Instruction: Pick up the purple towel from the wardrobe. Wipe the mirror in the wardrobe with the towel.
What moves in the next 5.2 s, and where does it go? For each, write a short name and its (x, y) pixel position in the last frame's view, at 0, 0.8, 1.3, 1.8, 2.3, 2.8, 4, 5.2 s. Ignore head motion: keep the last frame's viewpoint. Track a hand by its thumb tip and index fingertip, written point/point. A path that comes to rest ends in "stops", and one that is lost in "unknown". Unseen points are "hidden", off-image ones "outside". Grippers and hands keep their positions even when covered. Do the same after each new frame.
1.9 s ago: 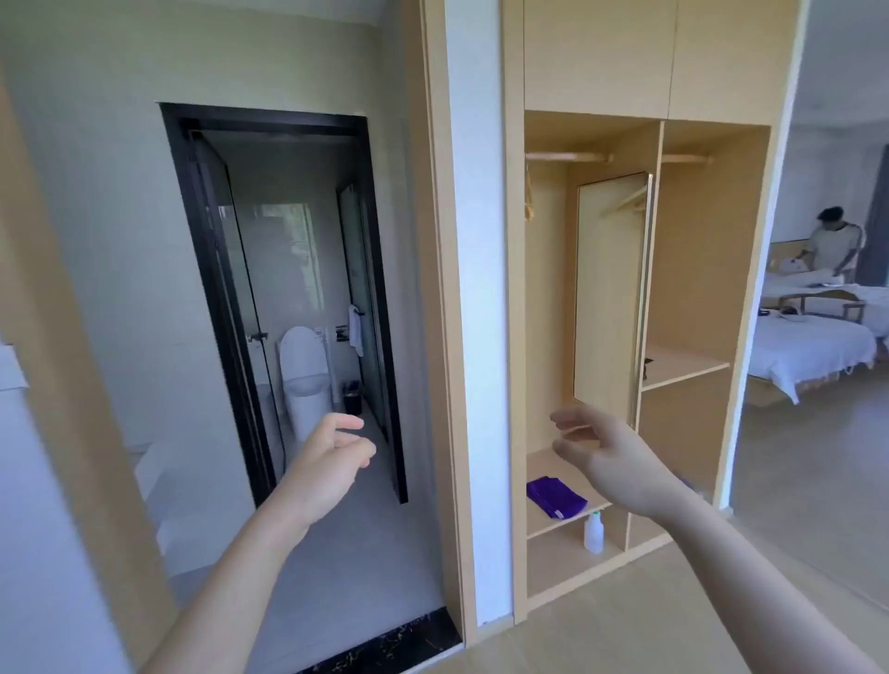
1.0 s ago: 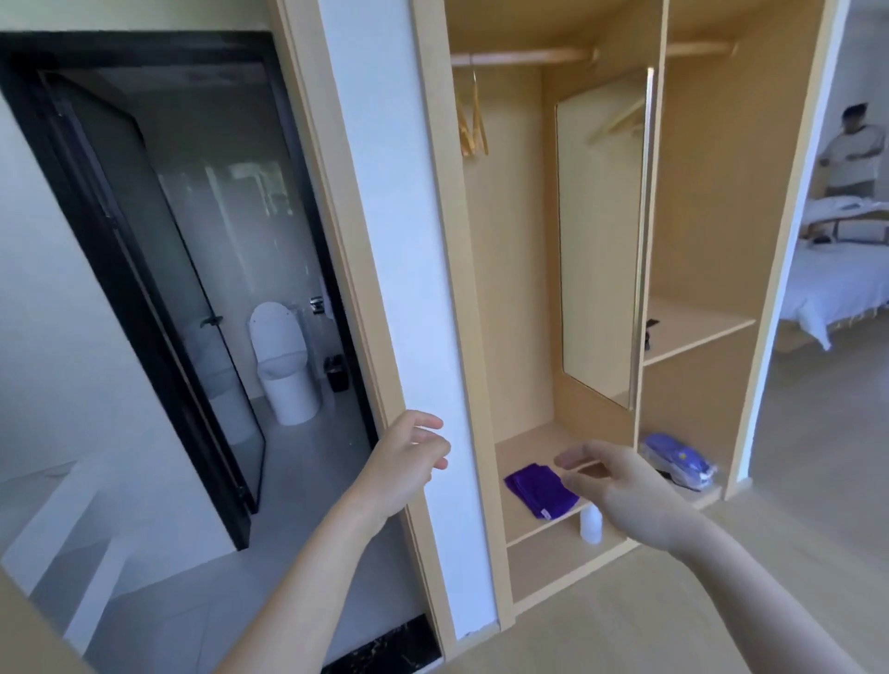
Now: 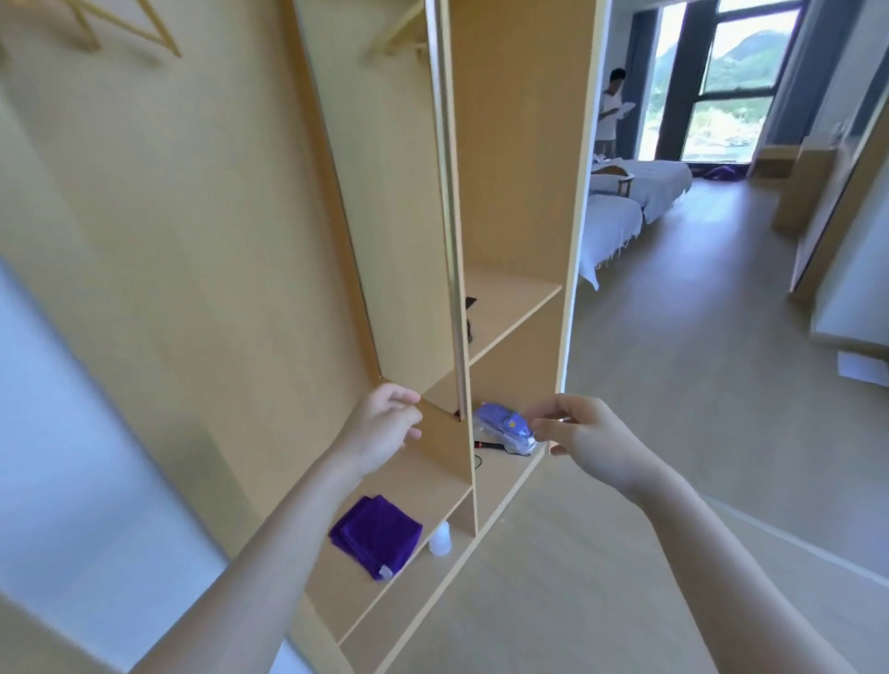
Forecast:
purple towel: (376, 535) (376, 535) (376, 535) (376, 535) (376, 535) (373, 527) (381, 496) (374, 384)
left hand: (414, 411)/(420, 402) (344, 480)/(349, 471) (316, 484)/(319, 482) (326, 520)/(331, 507) (376, 551)/(380, 544) (380, 562)/(379, 576) (360, 500)/(360, 495) (356, 415)/(356, 406)
right hand: (535, 425)/(525, 423) (413, 457)/(410, 460) (380, 439)/(373, 441) (398, 457)/(391, 462) (399, 501)/(393, 508) (392, 563)/(381, 561) (383, 467)/(384, 469) (354, 320)/(353, 322)

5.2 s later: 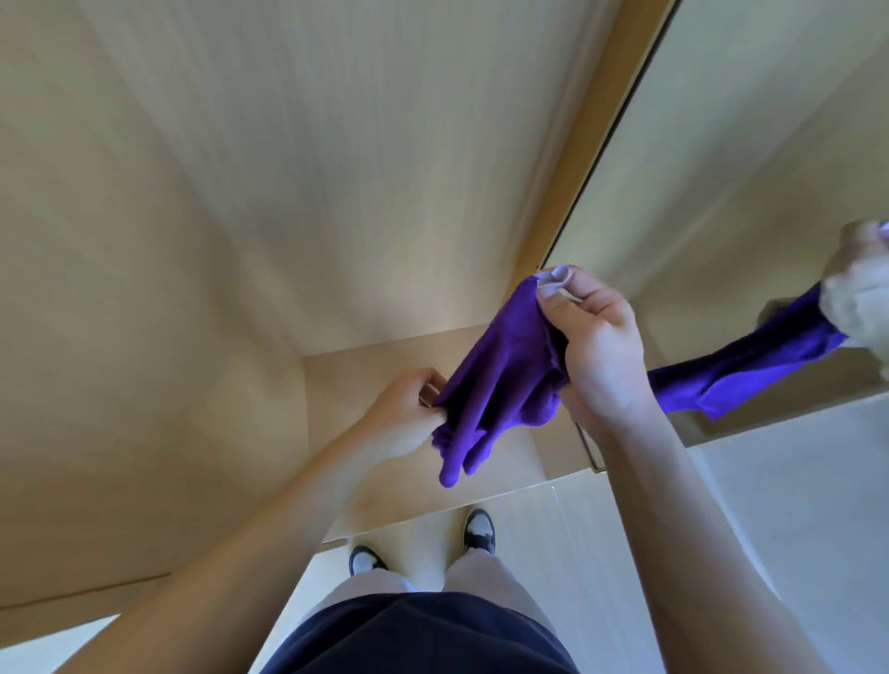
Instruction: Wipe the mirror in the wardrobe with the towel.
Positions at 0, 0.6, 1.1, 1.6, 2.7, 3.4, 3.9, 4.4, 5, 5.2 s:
purple towel: (503, 375) (539, 413) (681, 489) (621, 507) outside (822, 529) (785, 456) (769, 449) (813, 530) outside
metal-framed rectangular mirror: (743, 222) (743, 222) (743, 222) outside outside outside outside outside outside outside
left hand: (443, 413)/(449, 403) (477, 392)/(441, 376) (550, 426)/(529, 437) (550, 497)/(548, 541) outside (884, 576)/(826, 588) (868, 433)/(839, 466) (870, 399)/(842, 432) (858, 484)/(854, 518) outside
right hand: (540, 286)/(536, 294) (737, 369)/(725, 395) outside (848, 378)/(856, 419) outside outside outside outside outside outside

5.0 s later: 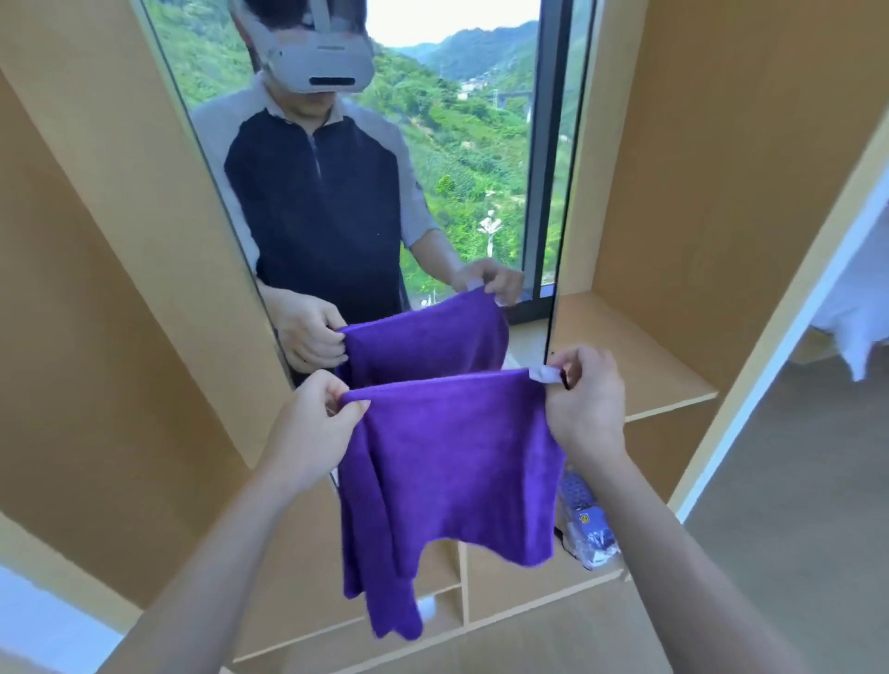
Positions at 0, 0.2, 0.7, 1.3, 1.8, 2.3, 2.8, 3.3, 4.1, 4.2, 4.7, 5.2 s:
purple towel: (447, 472) (447, 421) (489, 317) (524, 349) (540, 206) (570, 267) (536, 146) (599, 159) (584, 162) (609, 111) (546, 39) outside
metal-framed rectangular mirror: (389, 208) (389, 208) (389, 208) (389, 208) (389, 208) (389, 208) (389, 208) (389, 208) (389, 208) (389, 208) (389, 208) (366, 106)
left hand: (360, 397)/(345, 406) (378, 357)/(363, 364) (404, 256)/(393, 255) (413, 284)/(379, 166) (412, 281)/(379, 160) (398, 239)/(351, 95) (409, 118)/outside (410, 118)/outside (411, 121)/outside (405, 129)/outside outside outside
right hand: (553, 375)/(550, 370) (579, 296)/(572, 276) (492, 168)/(506, 113) (496, 307)/(461, 271) (479, 65)/outside (529, 179)/(490, 105) outside (541, 1)/outside (516, 83)/outside outside outside outside

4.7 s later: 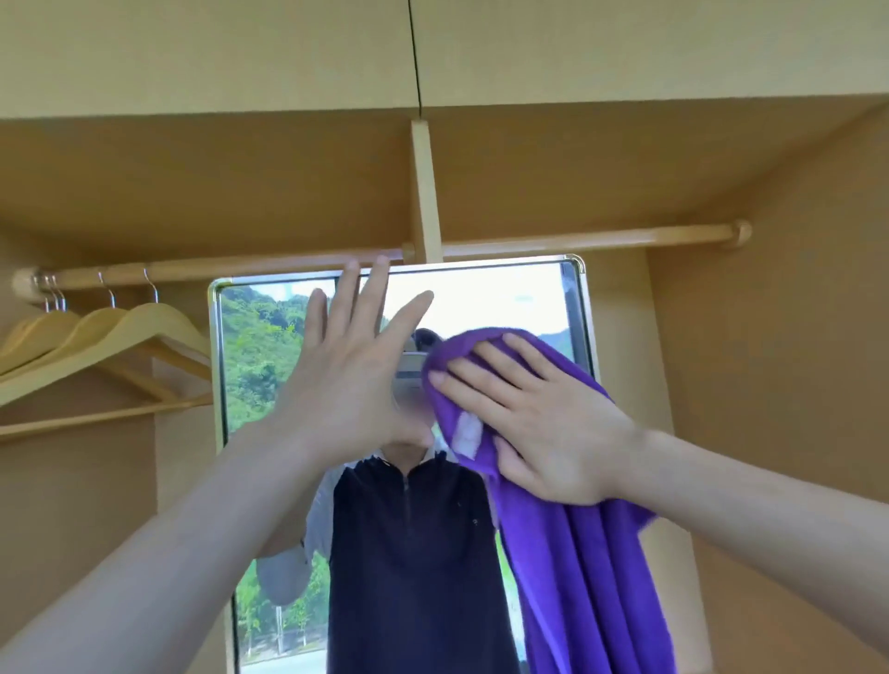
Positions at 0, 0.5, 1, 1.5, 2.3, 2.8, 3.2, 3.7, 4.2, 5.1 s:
purple towel: (569, 521) (568, 464) (577, 494) (584, 537) (588, 513) (553, 489) (554, 457) (438, 479) (496, 518) (420, 485)
metal-framed rectangular mirror: (414, 507) (421, 498) (431, 497) (430, 500) (438, 494) (443, 502) (447, 492) (438, 466) (425, 496) (412, 479)
left hand: (440, 443)/(427, 286) (444, 447)/(426, 293) (444, 448)/(421, 263) (445, 449)/(425, 268) (451, 443)/(424, 261) (445, 444)/(399, 262) (415, 426)/(378, 258) (329, 414)/(294, 290) (328, 425)/(297, 289) (221, 355)/(259, 288)
right hand: (492, 437)/(448, 371) (504, 360)/(473, 281) (540, 412)/(476, 345) (546, 473)/(523, 379) (555, 446)/(515, 376) (475, 405)/(429, 332) (505, 369)/(440, 314) (371, 402)/(323, 323) (461, 429)/(423, 343) (361, 383)/(322, 292)

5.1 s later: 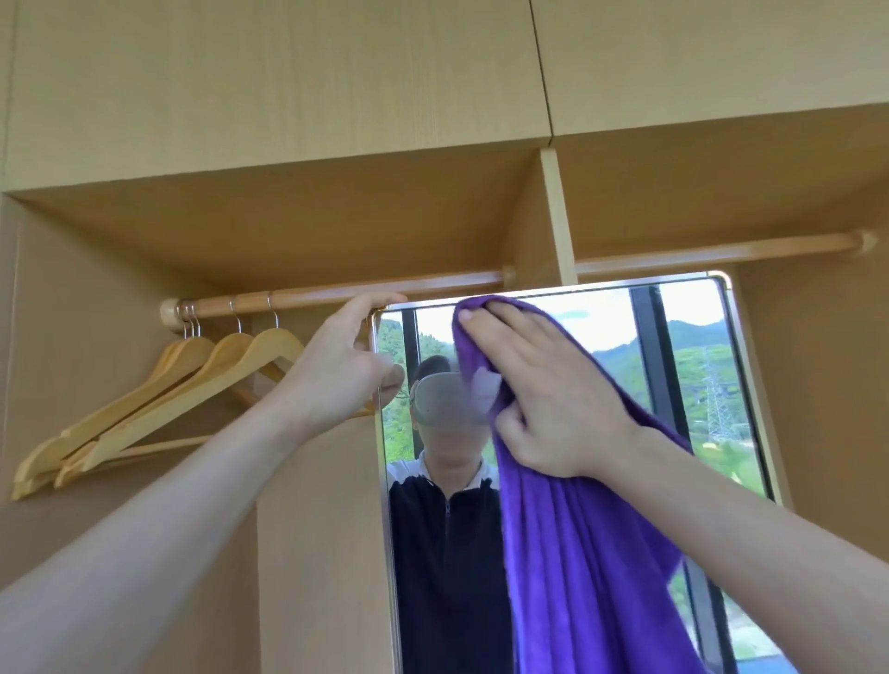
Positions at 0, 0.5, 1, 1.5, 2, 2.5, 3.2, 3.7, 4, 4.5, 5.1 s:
purple towel: (583, 507) (536, 512) (518, 498) (482, 563) (490, 531) (568, 651) outside outside outside outside outside
metal-framed rectangular mirror: (576, 500) (578, 484) (579, 468) (585, 501) (582, 519) (584, 550) (599, 615) (606, 614) (614, 614) (605, 623) (613, 609)
left hand: (385, 375)/(412, 312) (365, 371)/(400, 310) (382, 380)/(404, 312) (378, 386)/(406, 304) (382, 390)/(391, 292) (412, 452)/(413, 479) (374, 510)/(415, 551) (396, 629)/(442, 622) outside outside outside
right hand: (510, 402)/(468, 315) (460, 447)/(388, 380) (467, 413)/(444, 337) (432, 480)/(399, 402) (426, 438)/(393, 350) (517, 591)/(429, 510) (483, 639)/(424, 555) (422, 612)/(418, 503) (510, 653)/(456, 571) (415, 587)/(426, 483) (428, 554)/(423, 454)

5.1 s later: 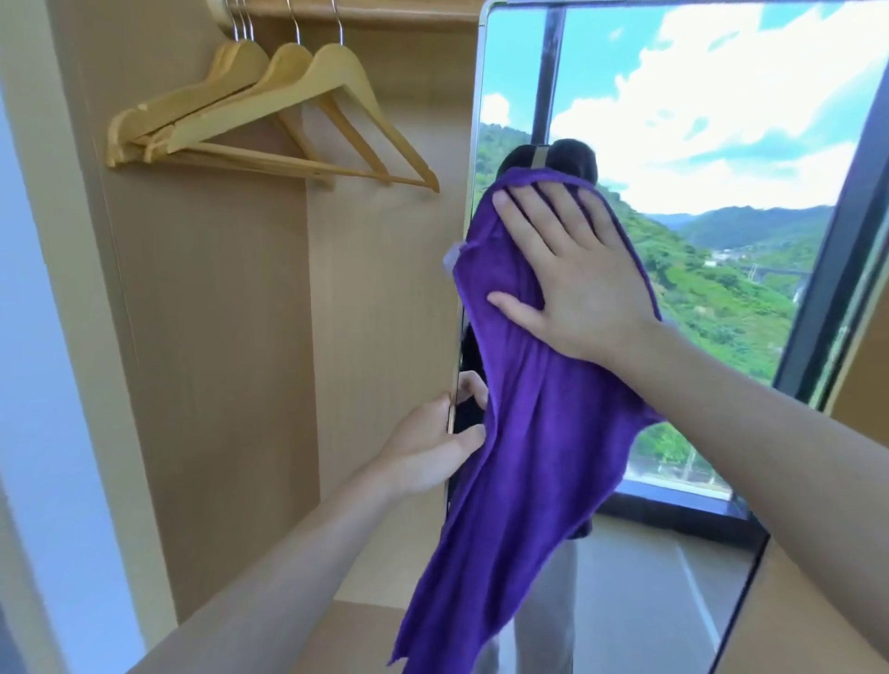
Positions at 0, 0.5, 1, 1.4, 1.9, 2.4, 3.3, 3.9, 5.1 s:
purple towel: (535, 410) (522, 523) (539, 469) (522, 601) (602, 491) (618, 631) (694, 547) (704, 596) (734, 478)
metal-framed rectangular mirror: (653, 354) (636, 361) (632, 358) (628, 374) (631, 383) (617, 378) (586, 373) hidden (641, 397)
left hand: (476, 429)/(486, 405) (459, 476)/(466, 421) (476, 511)/(483, 462) (483, 523)/(477, 466) (517, 553)/(479, 488) (516, 572)/(481, 502) (507, 555)/(440, 531) unknown
right hand: (497, 285)/(510, 190) (495, 431)/(500, 359) (505, 366)/(538, 282) (494, 536)/(497, 471) (600, 369)/(648, 305) (612, 569)/(600, 493) (676, 469)/(697, 383) (684, 536)/(664, 457) (663, 388)/(692, 288)

